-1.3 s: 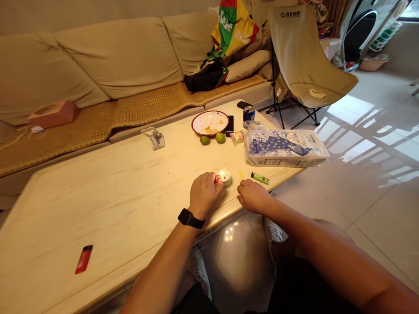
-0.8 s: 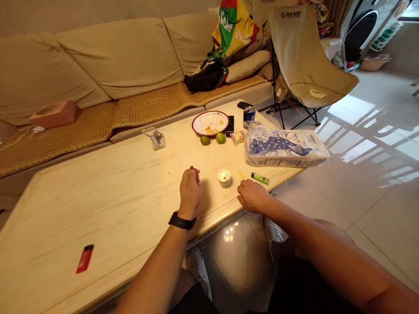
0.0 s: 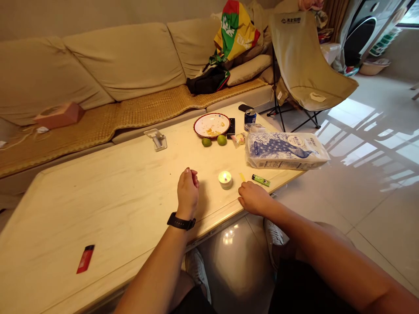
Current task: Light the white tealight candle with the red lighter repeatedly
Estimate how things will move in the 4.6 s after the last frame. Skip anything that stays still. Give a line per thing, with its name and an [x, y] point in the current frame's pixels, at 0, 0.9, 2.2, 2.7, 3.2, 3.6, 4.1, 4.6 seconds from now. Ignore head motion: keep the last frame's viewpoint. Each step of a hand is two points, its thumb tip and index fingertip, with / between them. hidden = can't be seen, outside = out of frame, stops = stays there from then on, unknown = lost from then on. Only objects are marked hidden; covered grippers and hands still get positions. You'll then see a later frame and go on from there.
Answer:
red lighter: [194, 176] [215, 182] [194, 176] [197, 175] [200, 174] [216, 181] [217, 182] [197, 175]
left hand: [187, 169]/[196, 175] [220, 182]/[216, 188] [188, 167]/[197, 175] unknown

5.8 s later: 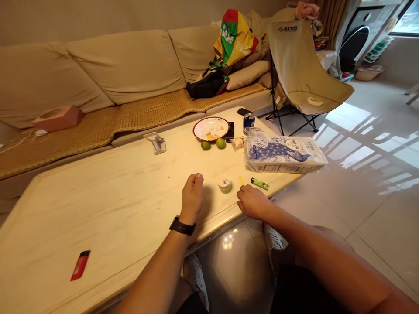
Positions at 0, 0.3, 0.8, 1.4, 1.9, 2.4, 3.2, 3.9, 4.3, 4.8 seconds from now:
red lighter: [198, 177] [213, 185] [217, 185] [192, 179] [192, 180] [196, 179] [201, 177] [216, 185] [216, 185] [196, 178]
left hand: [199, 175]/[202, 183] [217, 186]/[214, 191] [220, 186]/[218, 190] [186, 172]/[195, 178] [185, 172]/[195, 178] unknown

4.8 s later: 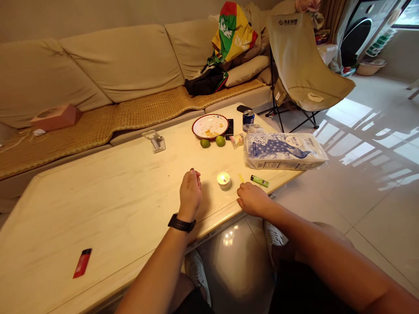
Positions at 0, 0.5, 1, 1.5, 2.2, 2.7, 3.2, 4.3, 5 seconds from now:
red lighter: [196, 176] [195, 176] [195, 176] [199, 175] [216, 182] [215, 181] [193, 179] [193, 179] [198, 177]
left hand: [192, 170]/[199, 177] [192, 170]/[200, 178] [193, 171]/[200, 178] [203, 174]/[205, 181] [219, 184]/[217, 188] [219, 183]/[216, 188] [188, 172]/[196, 178] [185, 170]/[195, 178] [196, 172]/[202, 181]

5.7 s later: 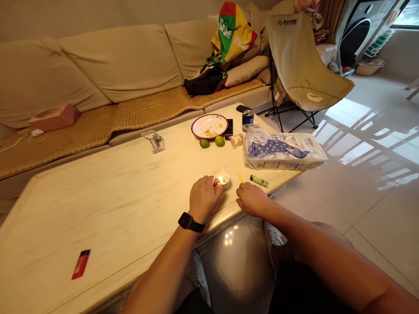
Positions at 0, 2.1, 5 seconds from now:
red lighter: [216, 182] hidden [200, 176]

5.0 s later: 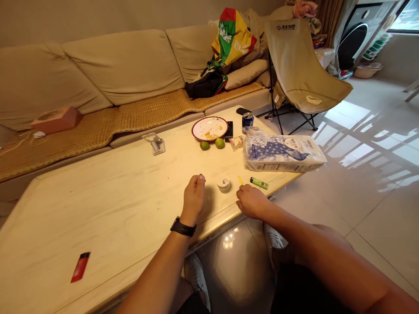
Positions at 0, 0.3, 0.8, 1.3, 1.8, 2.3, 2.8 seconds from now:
red lighter: [200, 178] [214, 185] [216, 185] [191, 181] [184, 181] [186, 182] [198, 179]
left hand: [201, 176]/[205, 184] [218, 185]/[215, 190] [218, 186]/[217, 190] [187, 174]/[196, 179] [179, 173]/[188, 178] [181, 173]/[190, 178] [195, 174]/[201, 182]

